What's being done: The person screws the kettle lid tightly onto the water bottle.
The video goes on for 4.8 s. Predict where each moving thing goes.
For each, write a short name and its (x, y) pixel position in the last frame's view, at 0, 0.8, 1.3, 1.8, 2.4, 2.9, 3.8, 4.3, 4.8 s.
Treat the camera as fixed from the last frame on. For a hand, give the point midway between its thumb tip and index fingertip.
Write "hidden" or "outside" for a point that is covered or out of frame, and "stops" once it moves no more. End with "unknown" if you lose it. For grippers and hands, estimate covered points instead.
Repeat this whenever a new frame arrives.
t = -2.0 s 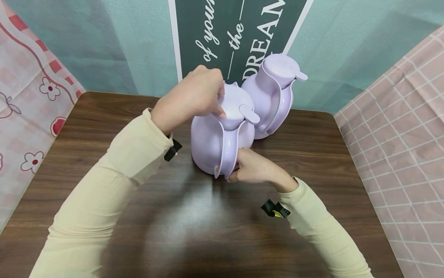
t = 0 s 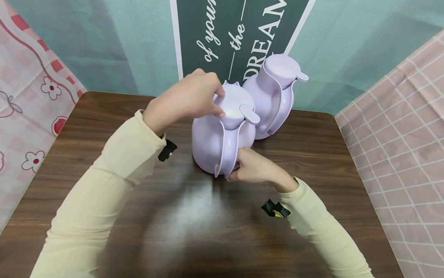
left hand: (223, 111) (195, 115) (192, 133) (195, 153) (202, 167) (205, 167) (205, 166) (207, 165) (204, 160)

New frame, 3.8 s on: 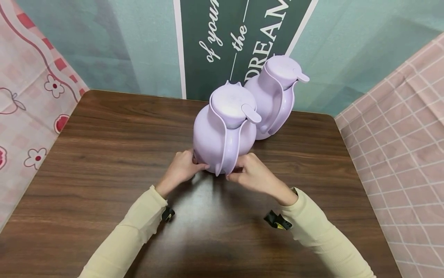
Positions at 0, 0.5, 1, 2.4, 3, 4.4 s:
lavender thermos kettle: (225, 133) (225, 131) (221, 128) (216, 108) (215, 103) (214, 96)
left hand: (206, 165) (208, 164) (206, 159) (199, 137) (199, 133) (197, 121)
right hand: (231, 177) (235, 176) (231, 172) (222, 145) (222, 137) (220, 128)

